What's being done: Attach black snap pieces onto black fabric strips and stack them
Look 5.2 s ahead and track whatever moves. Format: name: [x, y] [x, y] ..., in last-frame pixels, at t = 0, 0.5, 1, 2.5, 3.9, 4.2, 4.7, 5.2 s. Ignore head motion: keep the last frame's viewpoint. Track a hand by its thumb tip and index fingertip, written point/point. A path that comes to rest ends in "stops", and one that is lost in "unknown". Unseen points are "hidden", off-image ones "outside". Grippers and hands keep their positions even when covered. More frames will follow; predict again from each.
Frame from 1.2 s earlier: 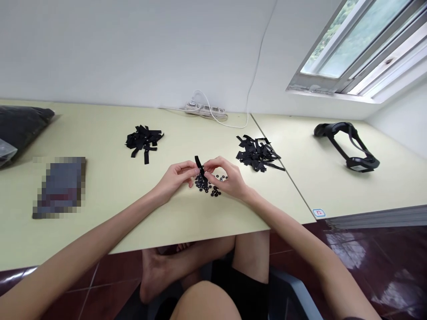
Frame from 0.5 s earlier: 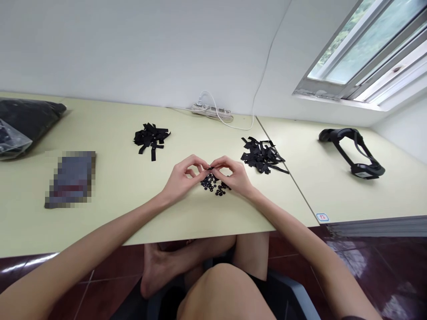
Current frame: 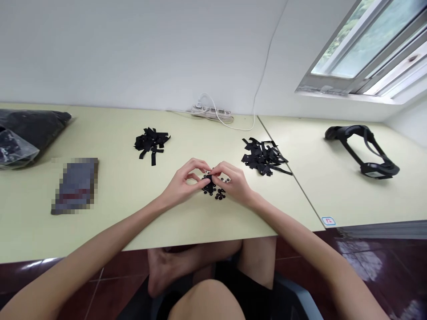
black fabric strip with snap: [209, 176] [208, 176] [207, 170] [205, 175] [247, 161] [254, 157] [266, 169] [264, 169]
black fabric strip: hidden hidden hidden hidden [147, 143] [145, 145] [148, 142] [178, 146]
left hand: [210, 180]/[211, 173] [208, 173]/[205, 175] [200, 164]/[201, 171] [207, 172]/[205, 171] [151, 143]/[156, 143] [149, 143]/[153, 143] [155, 142]/[156, 143] [177, 149]/[180, 151]
right hand: [212, 175]/[210, 179] [217, 171]/[211, 178] [214, 166]/[214, 174] [209, 177]/[209, 181] [251, 161]/[248, 162] [259, 155]/[256, 156] [265, 173]/[265, 168] [261, 175]/[265, 174]

